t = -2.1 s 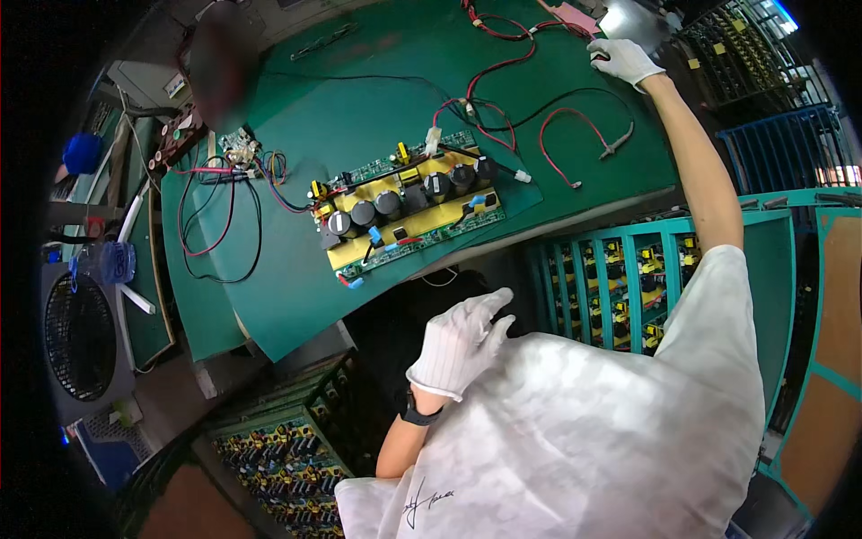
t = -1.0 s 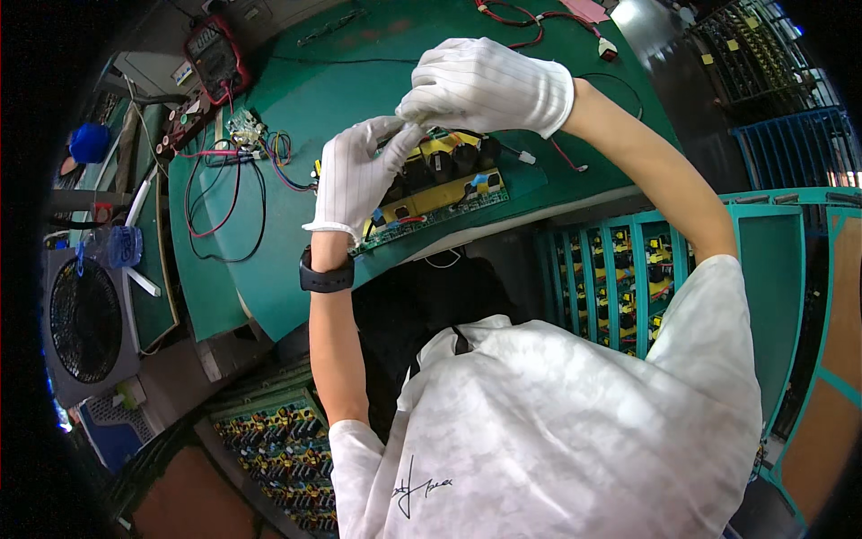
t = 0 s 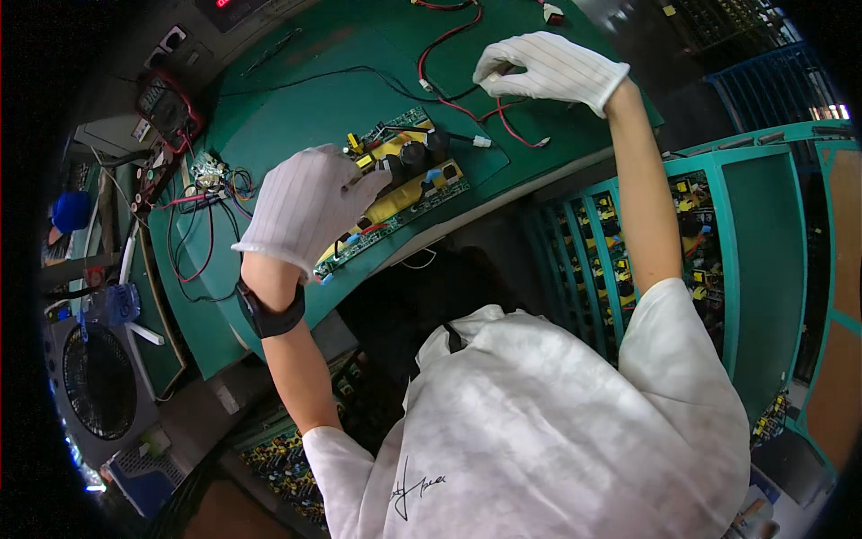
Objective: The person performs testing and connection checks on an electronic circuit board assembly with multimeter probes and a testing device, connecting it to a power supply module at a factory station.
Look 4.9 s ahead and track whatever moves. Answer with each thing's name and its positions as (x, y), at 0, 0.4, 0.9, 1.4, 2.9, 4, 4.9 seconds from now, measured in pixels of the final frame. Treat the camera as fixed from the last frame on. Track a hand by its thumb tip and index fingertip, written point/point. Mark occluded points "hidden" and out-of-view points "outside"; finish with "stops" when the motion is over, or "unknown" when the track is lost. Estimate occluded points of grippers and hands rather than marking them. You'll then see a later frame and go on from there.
white plug with red and black wires: (482, 81) (507, 79) (504, 84) (523, 79) (434, 95) (446, 78) (447, 93)
left hand: (371, 181)/(355, 180) (320, 265)/(312, 251) (318, 216)/(320, 192) (470, 140)/(460, 130) (426, 93)/(416, 130) (394, 89)/(384, 73) (427, 109)/(425, 101)
right hand: (490, 87)/(491, 77) (509, 83)/(507, 71) (508, 90)/(498, 75) (524, 85)/(514, 70) (456, 93)/(432, 75) (453, 87)/(436, 66) (456, 105)/(442, 76)

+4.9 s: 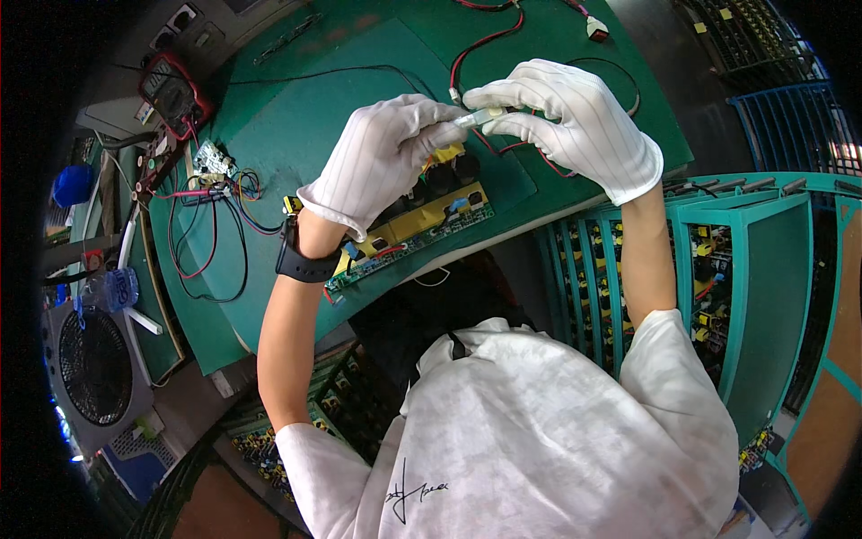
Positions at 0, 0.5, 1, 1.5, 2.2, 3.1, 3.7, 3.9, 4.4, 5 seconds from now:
green and yellow circuit board: (411, 212) (411, 212) (411, 212) (411, 212) (411, 212) (411, 212) (379, 214) (379, 212) (383, 209) (388, 208)
white plug with red and black wires: (482, 117) (480, 121) (479, 125) (465, 122) (514, 123) (507, 89) stops
left hand: (458, 134)/(456, 121) (452, 140)/(449, 125) (450, 142)/(450, 129) (443, 130)/(444, 120) (278, 236)/(261, 211) (263, 223)/(261, 214) (256, 207)/(244, 181) (257, 206)/(246, 183) stops
right hand: (492, 134)/(479, 99) (486, 128)/(470, 101) (487, 136)/(472, 106) (466, 138)/(457, 109) (515, 150)/(509, 105) (542, 168)/(546, 135) (374, 170)/(374, 158) (380, 160)/(380, 156) stops

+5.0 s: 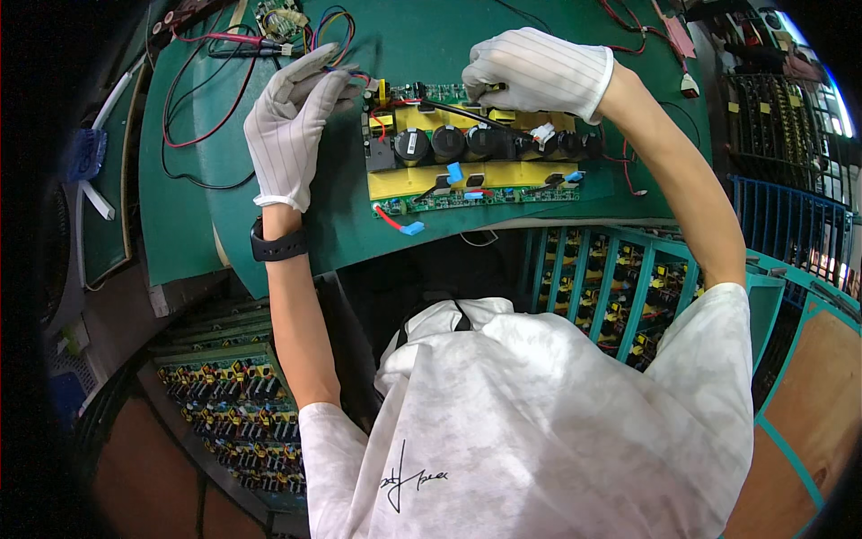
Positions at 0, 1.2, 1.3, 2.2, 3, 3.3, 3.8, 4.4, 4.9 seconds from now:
multicolored wire harness: (341, 65) (350, 64) (360, 58) (467, 90) (462, 89) (459, 91) (453, 96) hidden hidden
left hand: (336, 79)/(328, 51) (342, 73)/(348, 54) (338, 65)/(348, 39) (447, 95)/(469, 79) (441, 93)/(469, 88) (445, 92)/(469, 93) (451, 90)/(468, 82) (443, 87)/(456, 81) (442, 81)/(487, 50)
right hand: (483, 99)/(485, 87) (514, 66)/(494, 35) (574, 66)/(558, 31) (661, 150)/(668, 137) (650, 153)/(656, 140) (648, 154)/(654, 142) (656, 155)/(659, 144) (656, 146)/(655, 137) (677, 146)/(683, 137)

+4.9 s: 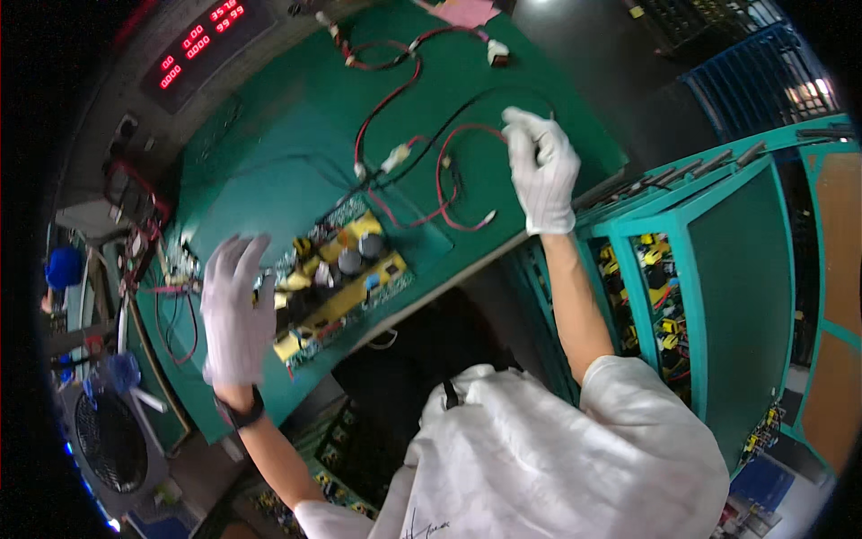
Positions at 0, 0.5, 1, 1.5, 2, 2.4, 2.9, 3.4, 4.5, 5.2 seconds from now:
grey test probe with black lead: (546, 134) (546, 134) (550, 135) (538, 136) (499, 245) (446, 307) (431, 303) (442, 303) (444, 290) (465, 273)
red test lead with white tip: (439, 168) (439, 168) (445, 175) (432, 255) (388, 286) (388, 292) (379, 286) (396, 284) (390, 288) (400, 280)
left hand: (259, 274)/(262, 236) (493, 244)/(489, 211) (481, 229)/(473, 218) (447, 306)/(425, 282) (385, 329)/(381, 329) (377, 323)/(381, 315) (374, 316)/(372, 306) (392, 315)/(383, 304) (375, 312)/(379, 305) (389, 309)/(391, 302)
right hand: (508, 133)/(508, 118) (516, 46)/(520, 33) (517, 142)/(550, 159) (534, 136)/(545, 139) (495, 227)/(482, 219) (422, 296)/(421, 290) (409, 291)/(405, 288) (422, 288)/(422, 289) (427, 275)/(421, 273) (449, 254)/(450, 254)

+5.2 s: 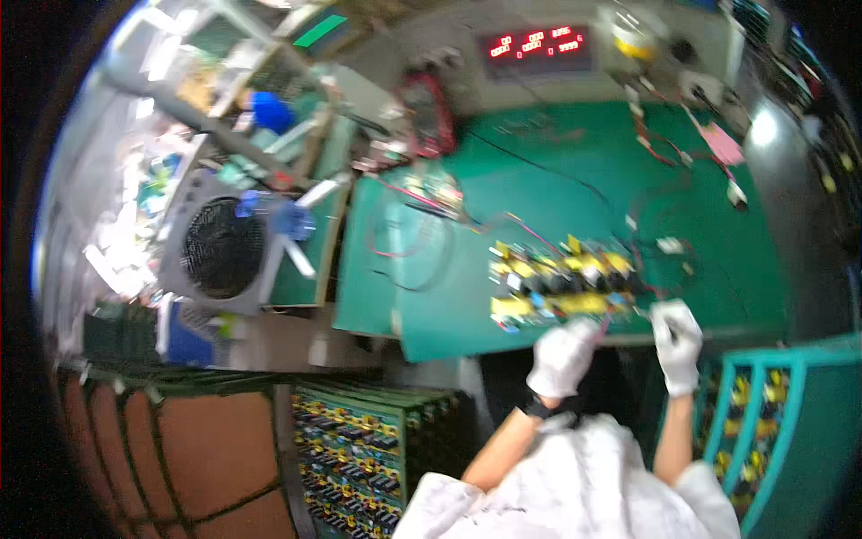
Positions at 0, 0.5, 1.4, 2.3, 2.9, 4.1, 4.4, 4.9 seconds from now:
grey test probe with black lead: (672, 327) (681, 214) (644, 210) (628, 198) (627, 206) (629, 212) (652, 196) (751, 228)
red test lead with white tip: (607, 318) (621, 304) (605, 313) (619, 300) (607, 313) (602, 321) (615, 310) (719, 285)
left hand: (586, 335)/(593, 329) (584, 332)/(585, 326) (594, 336)/(595, 327) (587, 328)/(590, 320) (593, 334)/(596, 326) (593, 335)/(595, 329) (585, 331)/(580, 324) (700, 308)/(699, 306)
right hand: (656, 316)/(657, 316) (657, 213)/(660, 218) (627, 226)/(647, 227) (608, 213)/(621, 215) (606, 228)/(623, 226) (606, 226)/(626, 233) (630, 205)/(631, 201) (754, 218)/(741, 208)

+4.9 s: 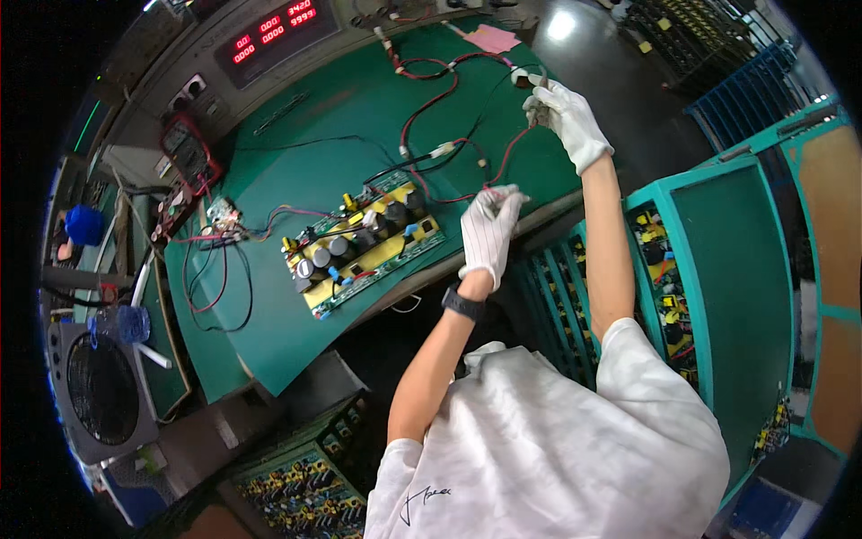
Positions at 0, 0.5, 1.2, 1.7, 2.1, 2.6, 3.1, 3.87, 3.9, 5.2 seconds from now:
green and yellow circuit board: (361, 243) (361, 243) (361, 243) (361, 243) (361, 243) (361, 243) (352, 254) (348, 250) (343, 253) (350, 250)
grey test probe with black lead: (541, 97) (552, 108) (565, 122) (565, 122) (565, 122) (565, 122) (565, 122) (565, 122) (565, 122) hidden
red test lead with white tip: (505, 159) (514, 157) (505, 213) (505, 213) (505, 213) (505, 213) (505, 213) (505, 213) (505, 213) hidden
white plug with red and black wires: (443, 148) (443, 148) (443, 148) (443, 148) (436, 158) (494, 132) (452, 137) (452, 137) (452, 137) hidden
left hand: (515, 194)/(515, 194) (518, 196)/(496, 185) (519, 246)/(490, 202) (385, 194)/(378, 176) (431, 155)/(422, 155) (356, 153)/(354, 152) (338, 211)/(316, 217) (235, 247)/(244, 224) (231, 281)/(244, 256) (371, 287)/(387, 276)
right hand: (541, 86)/(524, 84) (538, 64)/(534, 47) (510, 79)/(499, 64) (455, 156)/(444, 129) (438, 168)/(437, 148) (495, 147)/(493, 124) (377, 254)/(373, 219) (371, 227)/(356, 193) (366, 223)/(350, 189) (384, 227)/(381, 202)

